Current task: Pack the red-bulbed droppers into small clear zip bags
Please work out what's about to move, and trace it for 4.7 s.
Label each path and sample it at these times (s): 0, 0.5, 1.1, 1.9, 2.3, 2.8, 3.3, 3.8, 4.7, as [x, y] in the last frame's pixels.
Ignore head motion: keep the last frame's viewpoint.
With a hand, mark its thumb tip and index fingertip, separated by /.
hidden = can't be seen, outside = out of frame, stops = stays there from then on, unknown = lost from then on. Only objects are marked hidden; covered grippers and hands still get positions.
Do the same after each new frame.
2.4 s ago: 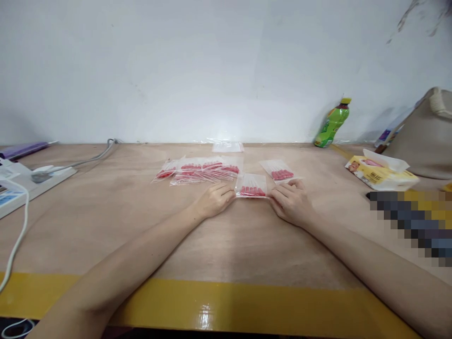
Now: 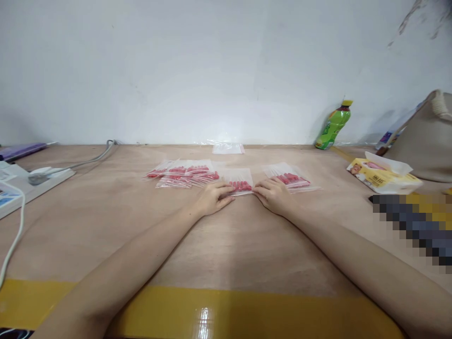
clear zip bag of red-bulbed droppers: [238, 181] [240, 181] [240, 179] [244, 181] [243, 182] [284, 169] [290, 172] stops
clear zip bag of red-bulbed droppers: hidden hidden hidden hidden hidden [207, 169] [227, 173] [240, 175] [244, 175]
left hand: [235, 197]/[238, 190] [245, 191]/[247, 192] [247, 192]/[246, 194] [230, 190]/[229, 192] [231, 195]/[231, 190] [203, 173]/[204, 168] [233, 180]/[236, 179] [235, 189]/[238, 187] [249, 187]/[250, 187]
right hand: [256, 190]/[252, 193] [253, 192]/[254, 194] [250, 193]/[251, 195] [259, 191]/[260, 196] [256, 191]/[255, 191] [300, 173]/[295, 168] [268, 189]/[267, 184] [260, 188]/[251, 187] [256, 185]/[258, 189]

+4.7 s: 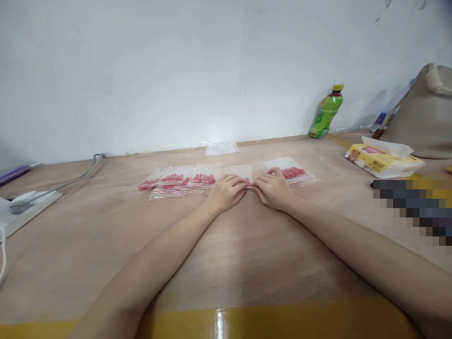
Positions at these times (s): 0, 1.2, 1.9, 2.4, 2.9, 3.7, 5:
clear zip bag of red-bulbed droppers: [239, 177] [242, 182] [256, 174] [292, 174] stops
clear zip bag of red-bulbed droppers: [203, 176] [203, 176] [203, 176] [208, 176] [228, 180] [231, 179] [233, 181]
left hand: [247, 189]/[248, 188] [230, 190]/[226, 194] [223, 189]/[218, 175] [221, 190]/[217, 180] [232, 192]/[235, 184] [231, 190]/[235, 187] [226, 193]/[225, 193]
right hand: [253, 186]/[256, 189] [261, 188]/[261, 191] [271, 176]/[259, 174] [304, 180]/[299, 173] [247, 191]/[240, 187] [247, 188]/[247, 190] [251, 189]/[253, 193]

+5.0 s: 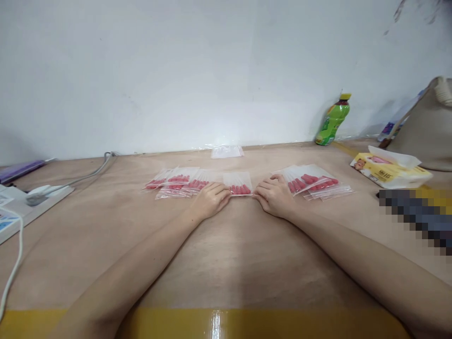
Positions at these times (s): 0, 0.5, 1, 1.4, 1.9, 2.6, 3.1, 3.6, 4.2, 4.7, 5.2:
clear zip bag of red-bulbed droppers: [239, 185] [249, 183] [277, 169] [297, 175] [298, 176] [298, 176] [298, 176] [298, 176] [298, 176] [298, 176] hidden
clear zip bag of red-bulbed droppers: [199, 180] [199, 180] [200, 181] [229, 185] [240, 185] [240, 184] [237, 183] [240, 186] [239, 187] [244, 183] [291, 176]
clear zip bag of red-bulbed droppers: [179, 176] [179, 176] [179, 176] [179, 176] [179, 176] [179, 176] [179, 176] [179, 176] [179, 176] [179, 176] [188, 177]
left hand: [231, 195]/[230, 196] [208, 191]/[203, 193] [203, 195]/[209, 185] [234, 199]/[238, 187] [233, 202]/[239, 194] [238, 200]/[243, 193] [249, 195]/[249, 198] [236, 198]/[237, 199] [229, 199]/[223, 202] [211, 188]/[212, 176] [204, 180]/[206, 185]
right hand: [256, 193]/[258, 197] [273, 183]/[274, 186] [296, 169]/[300, 172] [306, 177]/[310, 178] [253, 200]/[248, 197] [255, 192]/[255, 195] [251, 195]/[253, 197] [257, 194]/[258, 197] [257, 195]/[259, 198] [263, 185]/[257, 186] [302, 190]/[311, 182]

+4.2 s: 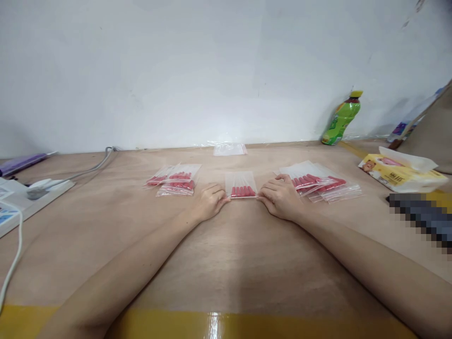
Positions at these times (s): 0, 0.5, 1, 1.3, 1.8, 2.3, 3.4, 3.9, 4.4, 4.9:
clear zip bag of red-bulbed droppers: [242, 186] [247, 182] [297, 176] [293, 179] stops
clear zip bag of red-bulbed droppers: [181, 173] [181, 173] [190, 174] [244, 186] [241, 184] [239, 184] [237, 186] [238, 186] [262, 180] [288, 173]
clear zip bag of red-bulbed droppers: [180, 186] [180, 186] [180, 186] [180, 186] [180, 186] [180, 186] [180, 186] [180, 186] [185, 182] [235, 183]
left hand: [231, 198]/[225, 201] [213, 186]/[213, 174] [206, 178]/[208, 183] [248, 200]/[247, 185] [234, 197]/[238, 195] [237, 198]/[241, 197] [229, 197]/[227, 199] [232, 201]/[226, 200] [198, 195]/[189, 177] [235, 196]/[236, 182]
right hand: [260, 195]/[262, 198] [266, 184]/[260, 185] [308, 191]/[317, 183] [259, 203]/[258, 196] [256, 193]/[253, 195] [256, 193]/[255, 197] [255, 194]/[257, 197] [252, 194]/[251, 193] unknown

